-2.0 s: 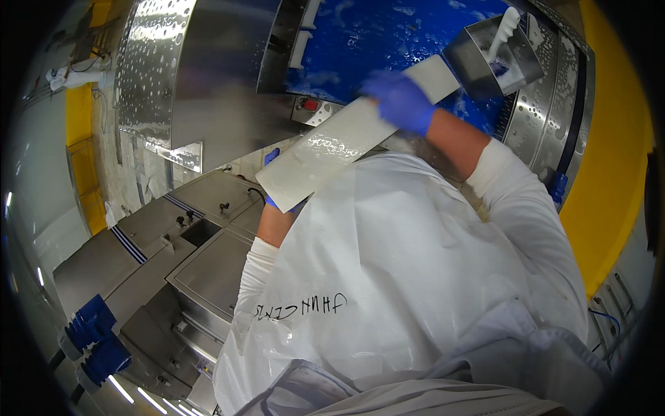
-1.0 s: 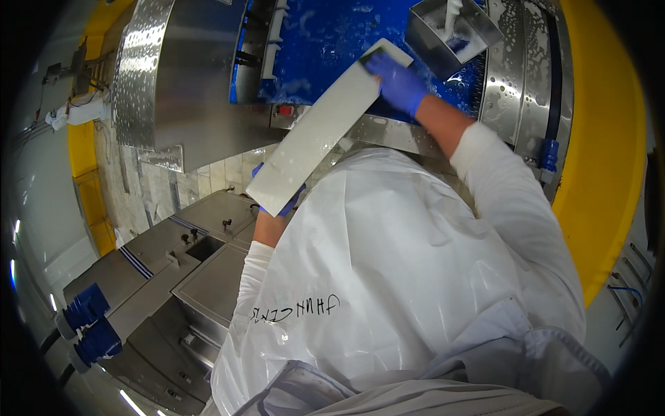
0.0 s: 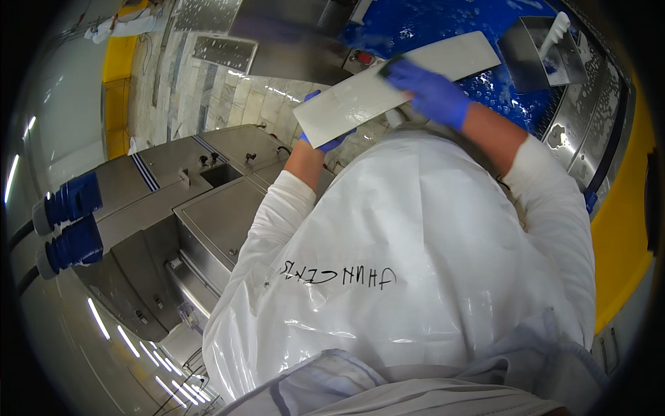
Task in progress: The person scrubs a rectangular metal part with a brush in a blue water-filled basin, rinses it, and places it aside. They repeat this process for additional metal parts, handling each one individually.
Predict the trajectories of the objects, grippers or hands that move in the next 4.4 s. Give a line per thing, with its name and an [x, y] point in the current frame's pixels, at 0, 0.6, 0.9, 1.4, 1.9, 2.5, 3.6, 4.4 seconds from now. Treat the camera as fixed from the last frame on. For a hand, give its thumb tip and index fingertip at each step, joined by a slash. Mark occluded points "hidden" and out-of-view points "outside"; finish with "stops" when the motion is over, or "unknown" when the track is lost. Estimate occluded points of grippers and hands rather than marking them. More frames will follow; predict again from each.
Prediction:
long white plastic board with metal brackets: [390, 85] [396, 85] [393, 94] [386, 85] [407, 67] [417, 40] [425, 68] [437, 62]
green scouring pad: [391, 69] [300, 125] [362, 89] [454, 100] [571, 62] [541, 71] [449, 42] [403, 87]
left hand: [319, 93]/[341, 91] [331, 107]/[352, 100] [370, 137]/[369, 112] [335, 102]/[351, 96] [342, 113]/[335, 100] [380, 120]/[385, 91] [380, 133]/[374, 107] [398, 119]/[390, 100]
right hand: [410, 96]/[389, 80] [335, 139]/[309, 137] [383, 109]/[361, 98] [463, 112]/[456, 102] [581, 64]/[576, 50] [547, 80]/[547, 77] [456, 56]/[445, 43] [413, 89]/[403, 90]

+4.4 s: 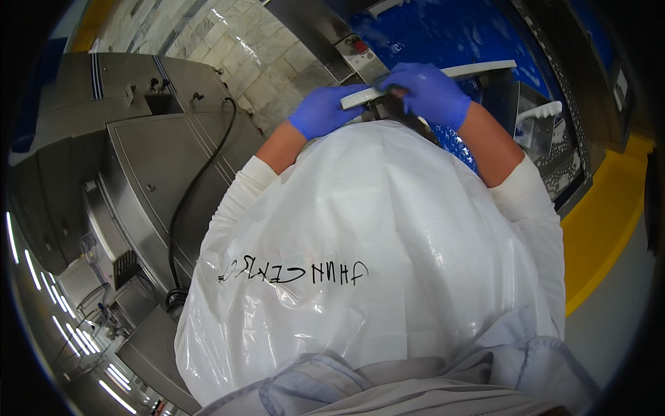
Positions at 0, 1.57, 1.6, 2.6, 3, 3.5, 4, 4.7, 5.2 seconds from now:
long white plastic board with metal brackets: [428, 79] [415, 68] [414, 69] [413, 69] [413, 70] [413, 68] [403, 66] [399, 64] [410, 66]
green scouring pad: [387, 85] hidden hidden [456, 52] [447, 55] [459, 53] [465, 42] [550, 76] [512, 117]
left hand: [368, 110]/[368, 91] [348, 107]/[346, 87] [348, 107]/[346, 87] [345, 109]/[344, 89] [352, 109]/[351, 88] [347, 108]/[347, 87] [331, 110]/[329, 90] [334, 111]/[331, 95] [340, 107]/[334, 93]
right hand: [395, 91]/[385, 88] [452, 71]/[446, 61] [452, 72]/[447, 63] [462, 68]/[455, 55] [448, 71]/[442, 57] [453, 71]/[451, 55] [462, 51]/[460, 48] [550, 64]/[547, 64] [513, 126]/[517, 123]

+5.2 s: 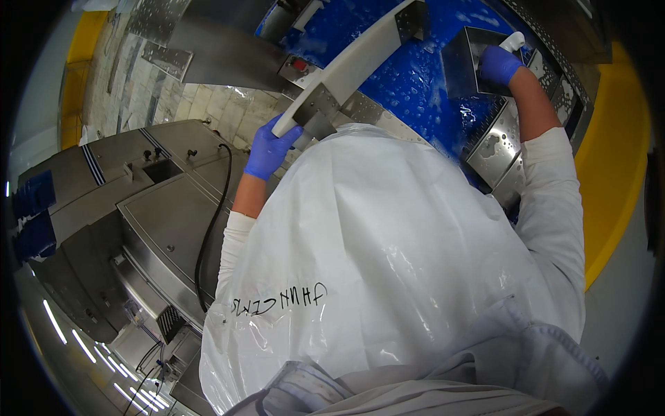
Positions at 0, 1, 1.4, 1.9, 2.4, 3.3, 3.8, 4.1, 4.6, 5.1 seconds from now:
long white plastic board with metal brackets: [355, 62] [372, 35] [431, 16] [539, 123] [525, 133] [534, 118] stops
green scouring pad: [481, 71] [527, 139] hidden hidden hidden hidden hidden hidden hidden hidden
white-handled scrub brush: [509, 45] [509, 45] [509, 45] [509, 45] [509, 45] [526, 63] [347, 53] [310, 45] [343, 19] [334, 18]
left hand: [299, 130]/[293, 118] [308, 75]/[318, 67] [388, 60]/[393, 46] [519, 149]/[512, 147] [462, 142]/[456, 133] outside outside outside outside outside
right hand: [485, 79]/[489, 75] [538, 133]/[536, 130] [519, 138]/[522, 130] [544, 140]/[557, 130] [521, 163]/[540, 144] [560, 85]/[565, 80] [373, 71]/[376, 77] [326, 55]/[331, 63] [360, 37]/[366, 31] [351, 33]/[356, 30]

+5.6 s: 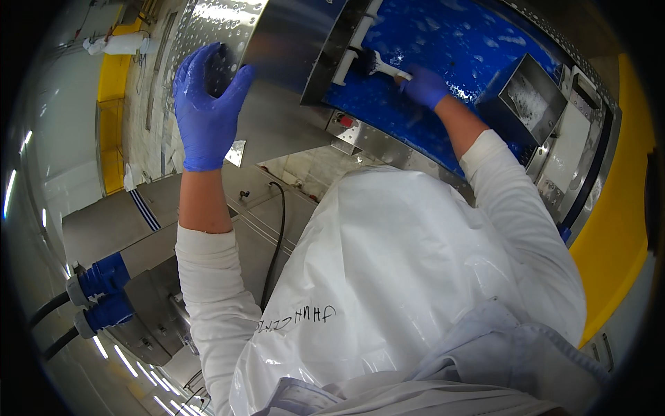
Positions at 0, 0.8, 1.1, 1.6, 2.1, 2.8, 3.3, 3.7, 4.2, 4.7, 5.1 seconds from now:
white-handled scrub brush: [380, 68] [402, 81] [446, 131] stops
square stainless steel container: [523, 100] [523, 100] [523, 100] [522, 100] [525, 107] [525, 107] [522, 98] [522, 101] [522, 101] [522, 101] [500, 100]
left hand: [249, 70]/[224, 49] [238, 71]/[219, 48] [231, 73]/[214, 52] [242, 64]/[223, 43] [225, 69]/[213, 48] [214, 77]/[200, 54] [204, 87]/[191, 60] [200, 88]/[189, 61] [196, 88]/[185, 64] [201, 96]/[191, 66] [216, 87]/[200, 57]
right hand: [396, 82]/[404, 76] [424, 108]/[426, 94] [516, 97]/[509, 85] [503, 100]/[507, 98] [590, 147]/[584, 126] [545, 149]/[565, 133] [548, 112]/[560, 103] [553, 153]/[589, 145] [554, 150]/[579, 126] [572, 152]/[582, 132] [500, 119]/[498, 113]

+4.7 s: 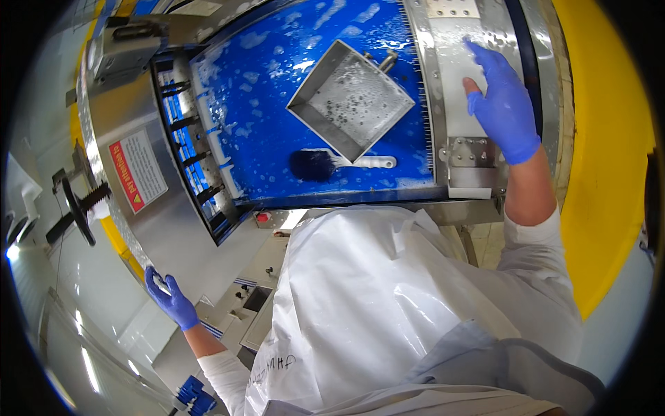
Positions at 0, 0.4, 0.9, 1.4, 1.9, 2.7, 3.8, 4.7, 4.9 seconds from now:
long white plastic board with metal brackets: [462, 83] [462, 83] [462, 83] [462, 83] [477, 97] [480, 58] [474, 64] stops
green scouring pad: hidden hidden hidden hidden hidden [465, 183] [424, 235] [283, 106] [222, 168]
square stainless steel container: [350, 102] [360, 92] [371, 77] [353, 111] stops
left hand: [167, 279]/[149, 269] [168, 273]/[148, 264] [167, 265]/[148, 258] [259, 231]/[238, 213] [332, 164]/[338, 140] [392, 189]/[387, 172] [415, 222]/[409, 213] [166, 275]/[145, 263] [168, 271]/[147, 260]
right hand: [468, 86]/[464, 48] [373, 111]/[373, 101] [368, 117]/[372, 109] [449, 137]/[434, 106] [484, 179]/[493, 152] [502, 155]/[508, 115] [435, 222]/[413, 213] [301, 103]/[303, 89] [231, 155]/[230, 142]

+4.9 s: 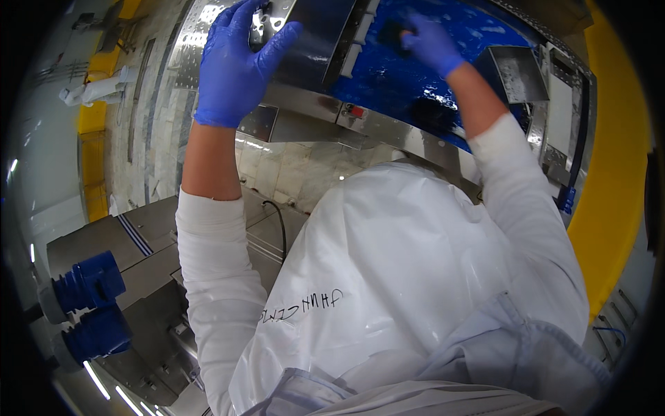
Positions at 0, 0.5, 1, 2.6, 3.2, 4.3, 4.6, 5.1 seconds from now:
green scouring pad: [393, 34] [351, 52] hidden hidden hidden hidden hidden [368, 63]
left hand: [294, 30]/[269, 3] [286, 40]/[258, 13] [281, 45]/[257, 14] [272, 47]/[251, 10] [273, 50]/[249, 12] [266, 55]/[250, 12] unknown
right hand: [404, 35]/[407, 28] [358, 63]/[351, 55] [350, 80]/[344, 75] [351, 93]/[335, 78] [359, 94]/[339, 83] [331, 89]/[323, 84] [332, 91]/[329, 84] [374, 61]/[365, 60]

